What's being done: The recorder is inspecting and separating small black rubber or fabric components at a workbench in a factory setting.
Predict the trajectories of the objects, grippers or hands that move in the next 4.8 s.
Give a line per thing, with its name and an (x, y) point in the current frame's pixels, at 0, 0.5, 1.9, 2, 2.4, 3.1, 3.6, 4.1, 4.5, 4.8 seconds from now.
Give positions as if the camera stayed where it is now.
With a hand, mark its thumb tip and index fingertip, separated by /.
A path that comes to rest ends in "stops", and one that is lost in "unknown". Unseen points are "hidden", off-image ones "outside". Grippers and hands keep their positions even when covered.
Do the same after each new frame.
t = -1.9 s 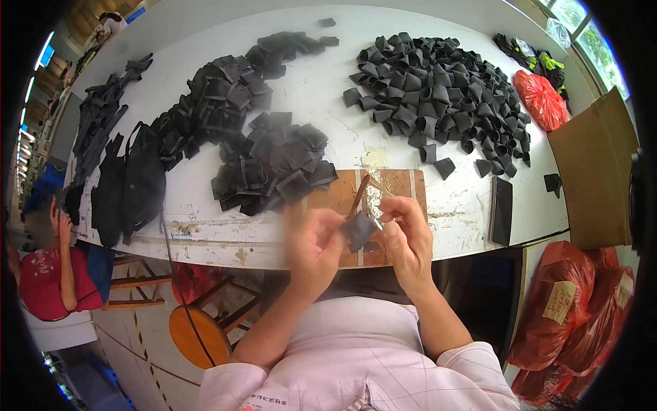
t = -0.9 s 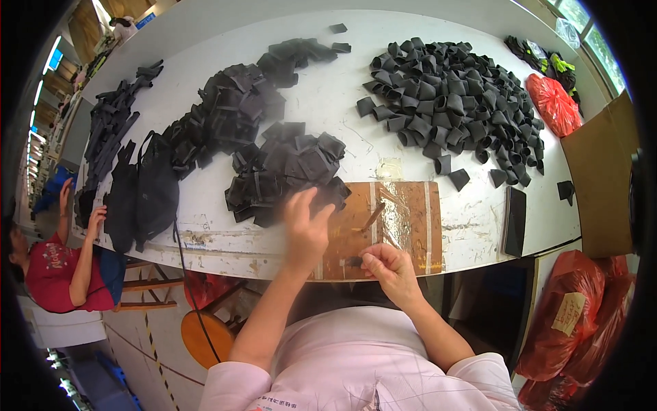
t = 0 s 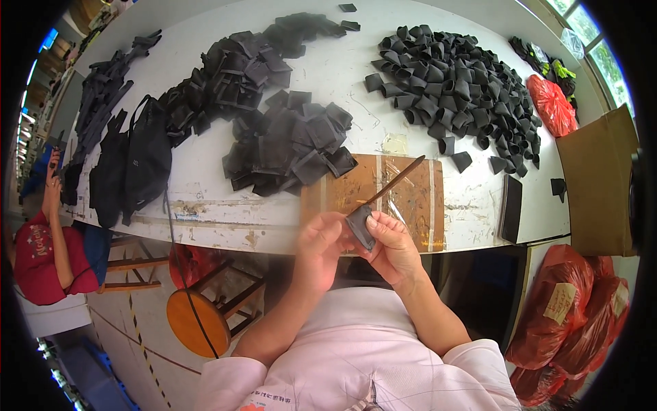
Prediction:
black fabric sleeve: (360, 227) (358, 237) (359, 218) (358, 224) (366, 214) (399, 177) (405, 181) (382, 179) (378, 170) (447, 96)
left hand: (334, 227)/(343, 215) (341, 226)/(344, 225) (357, 233)/(355, 232) (361, 235)/(358, 232) (356, 218)/(352, 213) (378, 169)/(387, 148) (405, 172)/(409, 156) (359, 170)/(367, 164) (374, 172)/(387, 175) (345, 177)/(352, 164)
right hand: (371, 217)/(363, 218) (362, 228)/(365, 224) (361, 235)/(368, 223) (363, 239)/(368, 227) (378, 223)/(377, 215) (417, 142)/(411, 172) (398, 195)/(415, 155) (395, 185)/(407, 176) (396, 181)/(406, 172) (458, 116)/(443, 114)

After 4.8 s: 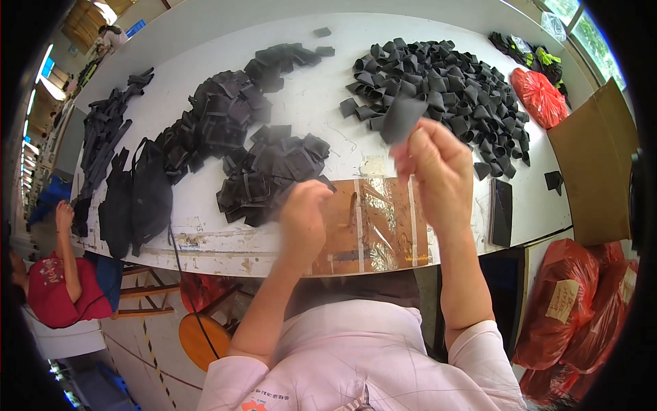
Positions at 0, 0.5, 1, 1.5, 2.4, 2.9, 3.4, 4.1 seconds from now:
black fabric sleeve: (402, 119) (356, 146) stops
black fabric sleeve: hidden (326, 190) (342, 230) (349, 239) (366, 197) (353, 195) (346, 191) (355, 200)
left hand: (323, 204)/(328, 192) (313, 203)/(312, 201) (340, 241)/(338, 242) (343, 247)/(340, 232) (357, 198)/(356, 170) (325, 198)/(332, 181) (325, 191)/(324, 187) (341, 197)/(352, 188)
right hand: (412, 138)/(401, 137) (363, 230)/(360, 235) (346, 245)/(349, 233) (360, 238)/(358, 236) (362, 210)/(374, 177) (350, 213)/(356, 188) (357, 211)/(362, 188) (356, 215)/(360, 199)

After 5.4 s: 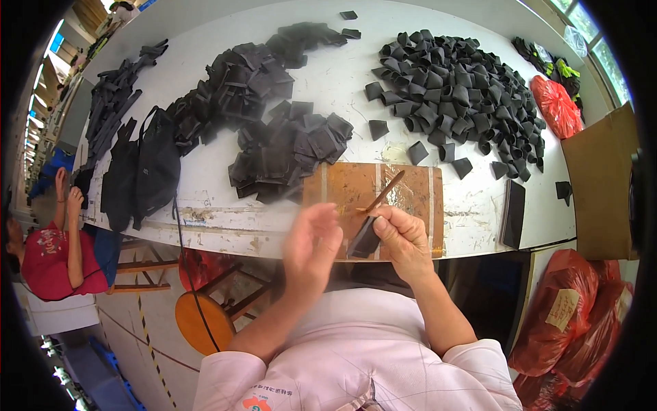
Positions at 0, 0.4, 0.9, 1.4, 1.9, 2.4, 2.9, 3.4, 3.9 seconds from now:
black fabric sleeve: (364, 238) (377, 250) (361, 226) (375, 223) (385, 183) (392, 193) (370, 174) (387, 186) (375, 183)
left hand: (342, 227)/(343, 212) (362, 238)/(365, 237) (352, 224)/(353, 222) (359, 213)/(361, 202) (375, 173)/(370, 149) (382, 186)/(400, 162) (340, 163)/(348, 156) (372, 179)/(376, 163) (373, 180)/(372, 172)
right hand: (374, 221)/(367, 218) (378, 229)/(372, 216) (366, 228)/(368, 219) (389, 213)/(384, 230) (393, 169)/(390, 179) (390, 189)/(402, 168) (383, 195)/(396, 169) (397, 190)/(402, 183) (386, 192)/(391, 176)

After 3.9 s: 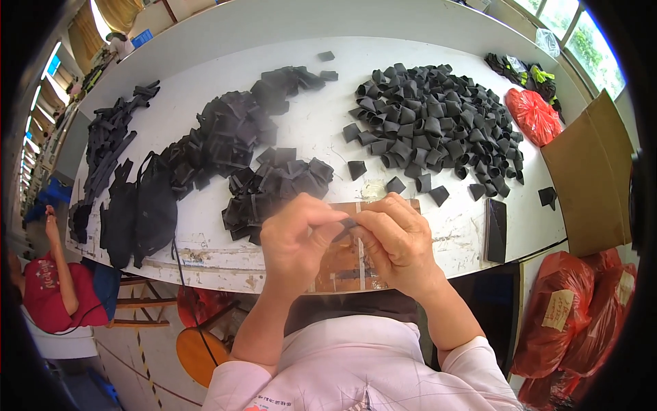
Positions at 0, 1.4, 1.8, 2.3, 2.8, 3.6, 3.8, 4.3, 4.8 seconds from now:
black fabric sleeve: hidden hidden (310, 164) (338, 230) (342, 224) (344, 267) (355, 260) (362, 258) (359, 253)
left hand: (345, 223)/(344, 217) (309, 200)/(302, 175) (304, 177)/(304, 177) (316, 246)/(326, 237) (339, 239)/(339, 239) (326, 254)/(329, 253) (326, 252)/(329, 251) (358, 260)/(357, 258) (351, 258)/(352, 247)
right hand: (359, 232)/(360, 219) (390, 220)/(391, 217) (384, 224)/(386, 223) (385, 224)/(386, 224) (383, 255)/(384, 254) (341, 281)/(347, 264) (365, 270)/(361, 256) (356, 273)/(367, 252) (367, 252)/(368, 254)

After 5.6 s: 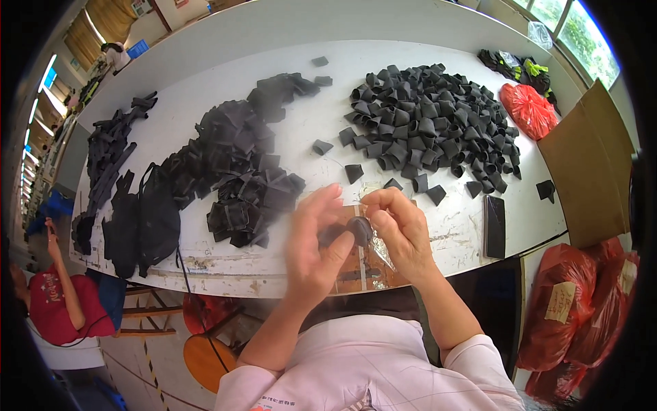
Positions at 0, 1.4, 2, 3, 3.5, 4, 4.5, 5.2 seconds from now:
black fabric sleeve: hidden (339, 230) (341, 237) (359, 285) (359, 270) (353, 268) (357, 233) (341, 231)
left hand: (350, 229)/(343, 202) (337, 242)/(337, 240) (331, 238)/(325, 237) (351, 273)/(354, 273) (355, 269)/(353, 266) (350, 269)/(347, 257) (341, 230)/(345, 210) (315, 228)/(320, 222)
right hand: (365, 219)/(367, 217) (367, 260)/(365, 265) (352, 265)/(354, 263) (362, 267)/(361, 269) (359, 276)/(364, 263) (365, 262)/(361, 265) (362, 210)/(361, 232) (357, 236)/(361, 226)

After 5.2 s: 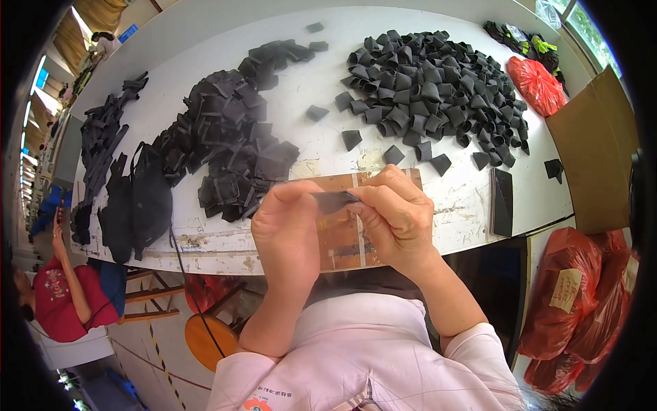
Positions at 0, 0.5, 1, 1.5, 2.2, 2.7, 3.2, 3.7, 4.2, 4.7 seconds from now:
black fabric sleeve: (334, 201) (351, 162) (363, 133) stops
black fabric sleeve: hidden (303, 212) (318, 235) (333, 233) (343, 243) (350, 197) (330, 187) (387, 141) hidden hidden
black fabric sleeve: hidden hidden hidden (297, 219) (297, 219) hidden hidden hidden (311, 201) (338, 253)
left hand: (302, 198)/(308, 191) (316, 222)/(304, 213) (314, 248)/(316, 238) (323, 243)/(322, 240) (333, 236)/(330, 224) (335, 193)/(335, 173) (303, 188)/(307, 180) (305, 198)/(301, 190) (316, 213)/(313, 208) (322, 233)/(323, 222)
right hand: (352, 207)/(356, 195) (402, 168)/(392, 176) (328, 229)/(323, 234) (334, 237)/(340, 231) (358, 234)/(357, 244) (357, 178)/(356, 200) (341, 211)/(353, 188) (399, 147)/(389, 159) (340, 233)/(340, 238) (349, 238)/(346, 241)

